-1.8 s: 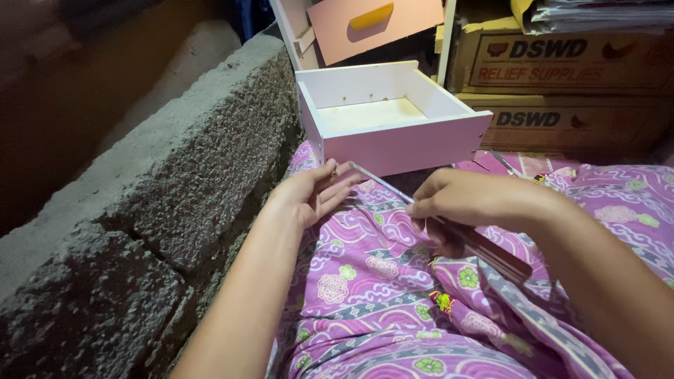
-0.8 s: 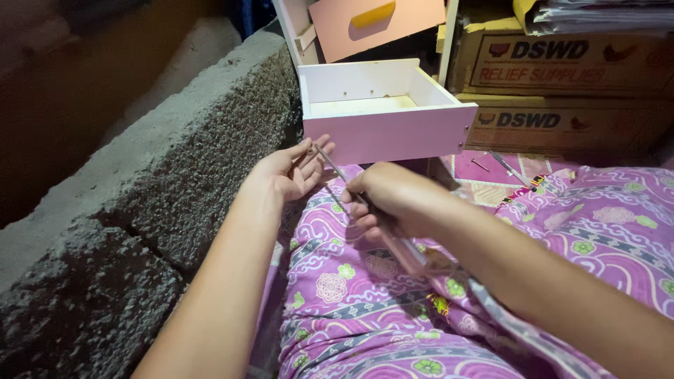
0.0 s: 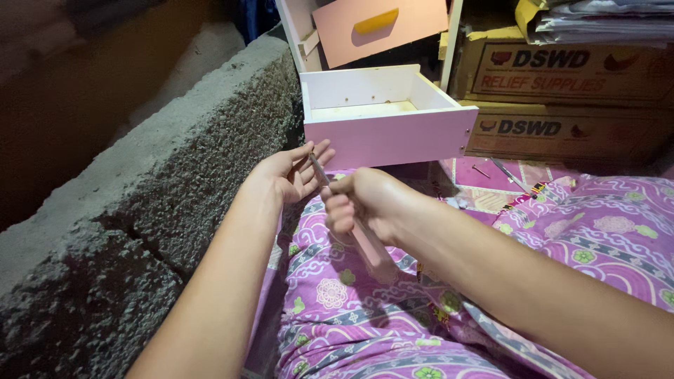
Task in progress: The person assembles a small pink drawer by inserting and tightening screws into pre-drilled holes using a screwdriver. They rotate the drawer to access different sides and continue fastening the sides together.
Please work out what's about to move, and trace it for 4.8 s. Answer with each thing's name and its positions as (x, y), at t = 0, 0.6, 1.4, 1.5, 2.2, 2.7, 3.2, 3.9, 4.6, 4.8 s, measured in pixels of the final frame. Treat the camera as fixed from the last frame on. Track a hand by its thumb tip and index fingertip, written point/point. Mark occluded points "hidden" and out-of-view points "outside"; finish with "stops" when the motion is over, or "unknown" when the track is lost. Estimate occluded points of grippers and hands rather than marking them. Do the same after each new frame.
screwdriver with reddish handle: (350, 216) (337, 215) (340, 213) (341, 215) (409, 158) (356, 151) (464, 146) (399, 173) (409, 169) (402, 163)
left hand: (308, 143)/(315, 144) (310, 157)/(326, 160) (308, 148)/(317, 154) (309, 148)/(319, 152) (307, 147)/(316, 147) (310, 147)/(317, 150) stops
right hand: (330, 187)/(331, 193) (326, 178)/(328, 183) (330, 183)/(340, 195) (336, 178)/(346, 192) (393, 140)/(394, 167) (350, 158)/(363, 165) (445, 140)/(470, 159) (384, 164)/(394, 164) (399, 171)/(419, 201) (396, 165)/(433, 204)

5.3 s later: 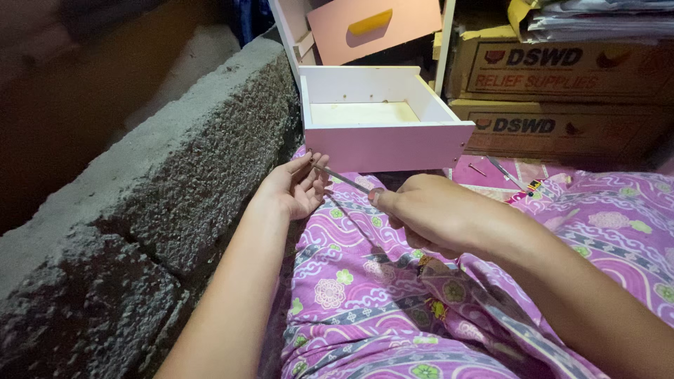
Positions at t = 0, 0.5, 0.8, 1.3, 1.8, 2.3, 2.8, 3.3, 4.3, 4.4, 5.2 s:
screwdriver with reddish handle: (379, 197) (375, 201) (375, 194) (376, 194) (376, 197) (377, 179) (390, 177) (392, 169) (353, 205) (345, 204) (338, 212)
right hand: (370, 195)/(410, 235) (367, 197)/(404, 243) (371, 191)/(398, 229) (367, 191)/(396, 214) (371, 196)/(394, 218) (370, 185)/(395, 201) (403, 188)/(406, 186) (402, 178)/(401, 177) (348, 199)/(350, 215) (342, 194)/(347, 205) (328, 202)/(330, 218)

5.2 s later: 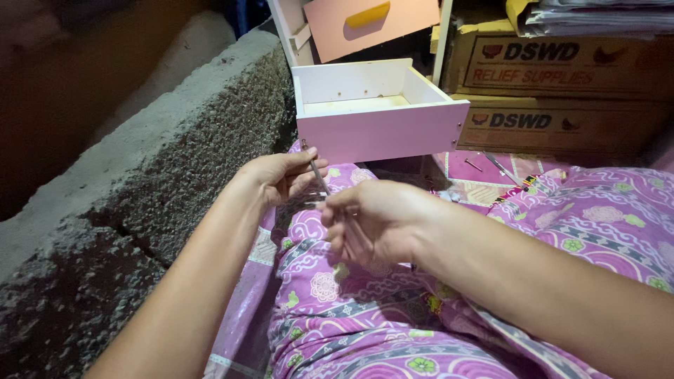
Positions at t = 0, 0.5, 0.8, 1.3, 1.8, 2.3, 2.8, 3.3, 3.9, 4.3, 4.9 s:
small pink and white drawer: (377, 111) (378, 111) (378, 111) (376, 109) (376, 111) (379, 113) (379, 113) (380, 113) (380, 113) (378, 105) (367, 75)
screwdriver with reddish handle: (335, 204) (334, 197) (341, 197) (433, 153) (437, 154) (439, 144) (413, 145) (403, 163) (484, 124) (471, 107) (466, 51)
small metal screw: (303, 143) (303, 142) (306, 146) hidden hidden hidden hidden hidden (274, 66) stops
left hand: (311, 149)/(317, 159) (298, 144)/(309, 149) (302, 144)/(310, 148) (304, 143)/(307, 146) (302, 143)/(307, 145) (302, 144)/(308, 145) (304, 145)/(309, 147) (305, 146)/(310, 147) (310, 106)/(304, 135) (305, 97)/(313, 117) (290, 63)/(289, 67)
right hand: (325, 194)/(326, 210) (337, 181)/(339, 197) (336, 189)/(337, 199) (433, 154)/(427, 151) (429, 156)/(424, 138) (433, 162)/(433, 141) (416, 169)/(413, 139) (397, 168)/(396, 157) (468, 114)/(466, 133) (466, 83)/(456, 105) (443, 54)/(444, 63)

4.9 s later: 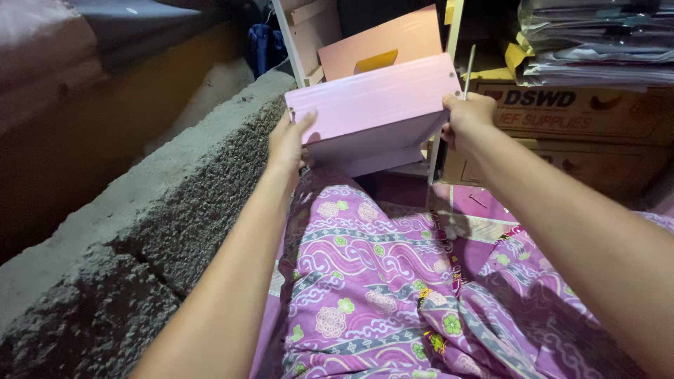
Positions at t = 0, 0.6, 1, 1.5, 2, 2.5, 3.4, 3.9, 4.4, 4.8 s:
small pink and white drawer: (373, 118) (368, 113) (366, 109) (359, 108) (355, 111) (347, 99) (351, 99) (349, 101) (354, 86) (357, 105)
screwdriver with reddish handle: (464, 97) (463, 95) (444, 143) (380, 126) (355, 117) (352, 112) (302, 38) (282, 44) (281, 51) (316, 112)
small metal screw: (292, 112) (292, 112) (292, 112) (292, 112) (277, 112) (265, 99) (268, 94) (266, 97) (264, 100) (267, 116)
left hand: (302, 108)/(301, 110) (304, 110)/(296, 105) (302, 108)/(282, 102) (297, 102)/(278, 100) (291, 107)/(274, 111) (274, 96)/(262, 96) (268, 90)/(262, 87) (266, 94)/(260, 90) (263, 96)/(258, 92) (268, 118)/(263, 112)
right hand: (443, 99)/(444, 107) (440, 98)/(441, 108) (430, 146)/(424, 154) (374, 133)/(372, 118) (359, 134)/(348, 112) (358, 121)/(351, 116) (305, 42)/(299, 30) (292, 41)/(285, 35) (283, 53)/(290, 48) (320, 112)/(333, 118)

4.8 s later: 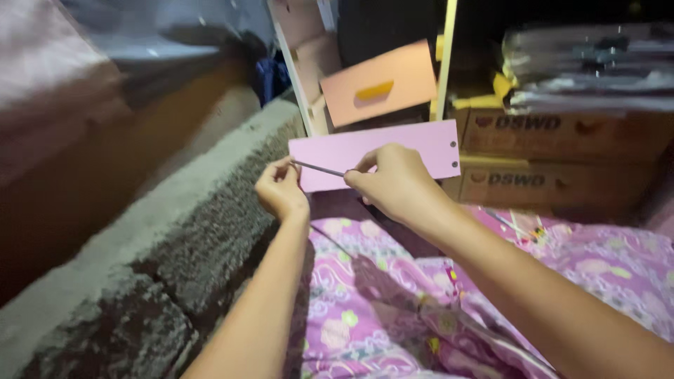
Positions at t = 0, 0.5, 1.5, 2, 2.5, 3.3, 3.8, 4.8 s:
small pink and white drawer: (375, 158) (383, 172) (386, 191) (387, 186) (398, 175) (393, 189) stops
screwdriver with reddish handle: (345, 176) (351, 208) (359, 235) (351, 231) (379, 208) (353, 239) (353, 245) (365, 246)
small metal screw: (292, 161) (300, 174) (304, 198) (303, 190) (316, 178) (308, 195) stops
left hand: (296, 166)/(292, 161) (304, 178)/(301, 172) (307, 200)/(303, 192) (306, 191)/(303, 184) (315, 182)/(313, 174) (312, 195)/(309, 187) stops
right hand: (350, 177)/(359, 179) (357, 204)/(352, 220) (360, 232)/(361, 255) (349, 225)/(351, 248) (386, 207)/(392, 221) (365, 227)/(359, 238) (364, 245)/(357, 252) (358, 246)/(365, 268)

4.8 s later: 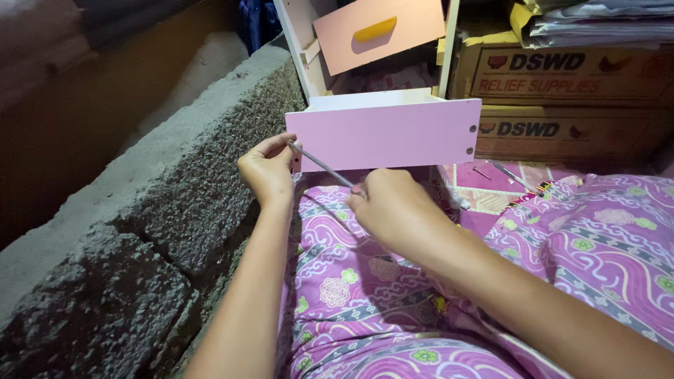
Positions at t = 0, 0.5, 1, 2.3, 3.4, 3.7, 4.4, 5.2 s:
screwdriver with reddish handle: (353, 188) (327, 190) (332, 191) (338, 192) (343, 187) (338, 189) (331, 182) (262, 239)
small metal screw: (290, 142) (292, 142) (290, 143) (289, 145) (292, 146) (289, 146) (288, 163) (288, 163)
left hand: (294, 144)/(290, 135) (296, 144)/(293, 135) (295, 144)/(292, 135) (296, 145)/(289, 142) (296, 147)/(290, 145) (295, 147)/(288, 146) (280, 168)/(280, 162) (276, 191)/(291, 199)
right hand: (345, 189)/(353, 212) (322, 180)/(331, 194) (322, 179)/(326, 199) (337, 189)/(317, 194) (345, 183)/(328, 191) (333, 185)/(333, 190) (332, 166)/(323, 175) (256, 225)/(263, 227)

